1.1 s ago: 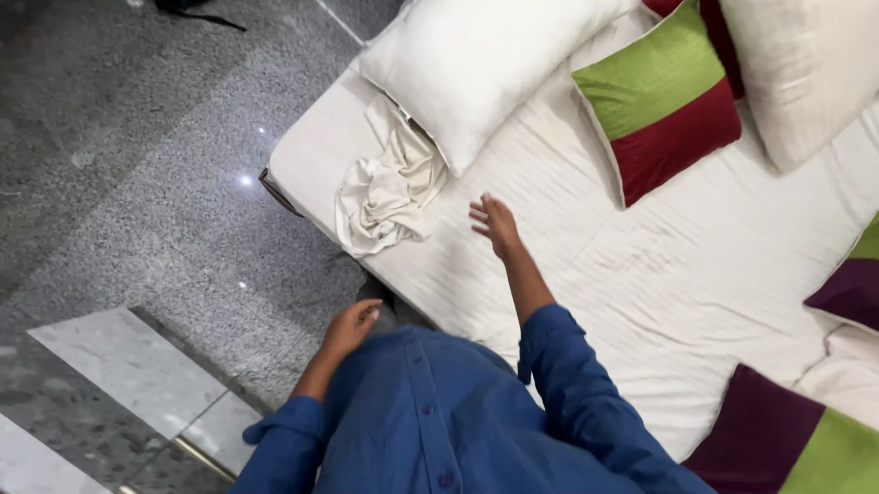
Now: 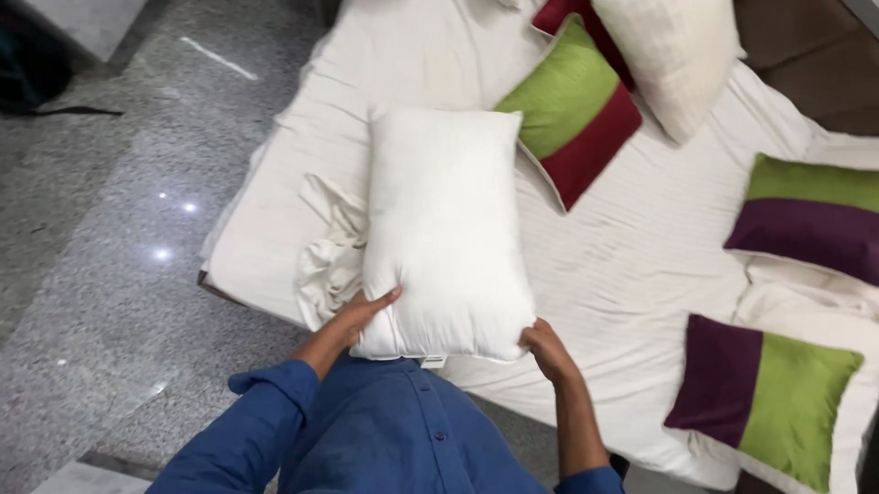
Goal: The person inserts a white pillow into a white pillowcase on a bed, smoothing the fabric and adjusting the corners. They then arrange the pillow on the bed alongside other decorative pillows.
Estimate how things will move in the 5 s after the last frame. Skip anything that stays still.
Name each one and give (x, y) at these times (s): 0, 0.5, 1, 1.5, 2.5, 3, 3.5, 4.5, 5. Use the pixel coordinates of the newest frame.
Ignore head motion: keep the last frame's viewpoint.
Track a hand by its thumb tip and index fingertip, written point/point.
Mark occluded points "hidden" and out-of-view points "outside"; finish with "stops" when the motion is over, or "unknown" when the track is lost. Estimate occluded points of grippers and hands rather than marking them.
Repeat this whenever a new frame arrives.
plain white pillow: (444, 233) (476, 273) (477, 261) (477, 258) (616, 359) stops
white pillowcase: (331, 254) (331, 254) (331, 254) (352, 252) (526, 309) (484, 287) (496, 284) (513, 318) (527, 346)
left hand: (399, 289)/(384, 284) (449, 349)/(434, 329) (376, 338)/(362, 306) (348, 312)/(348, 301) (372, 296)/(366, 283) (543, 354)/(548, 329) (560, 370)/(551, 354) (544, 400)/(545, 358) (531, 417)/(565, 379)
right hand: (520, 333)/(510, 323) (558, 363)/(550, 351) (531, 371)/(545, 351) (526, 361)/(535, 347) (651, 343)/(624, 291) (496, 334)/(495, 318) (512, 328)/(512, 307) (500, 357)/(500, 339) (541, 355)/(524, 327)

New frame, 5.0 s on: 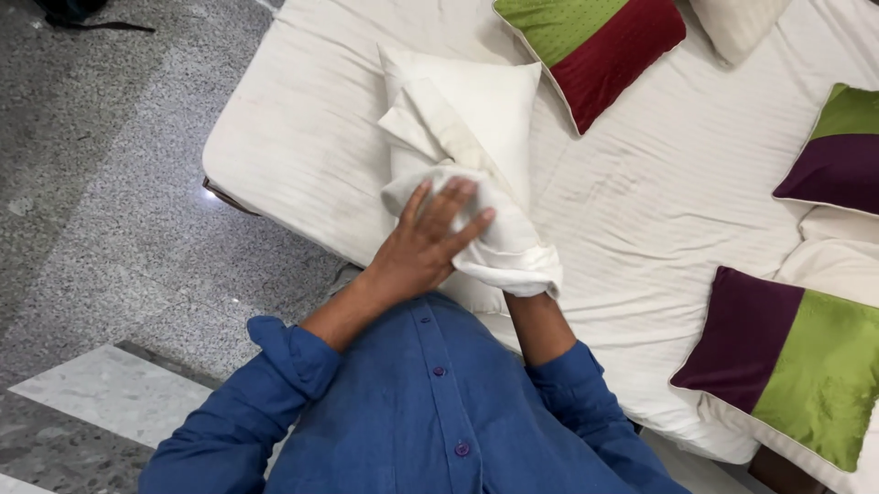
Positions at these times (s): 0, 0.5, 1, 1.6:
white pillowcase: (470, 199) (490, 189) (506, 206) (469, 202)
left hand: (461, 261)/(485, 208) (482, 270)/(484, 240) (482, 294)/(488, 287) (306, 92)/(353, 61)
right hand: (492, 217)/(480, 192) (483, 211)/(475, 182) (500, 249)/(498, 223) (469, 267)/(469, 224)

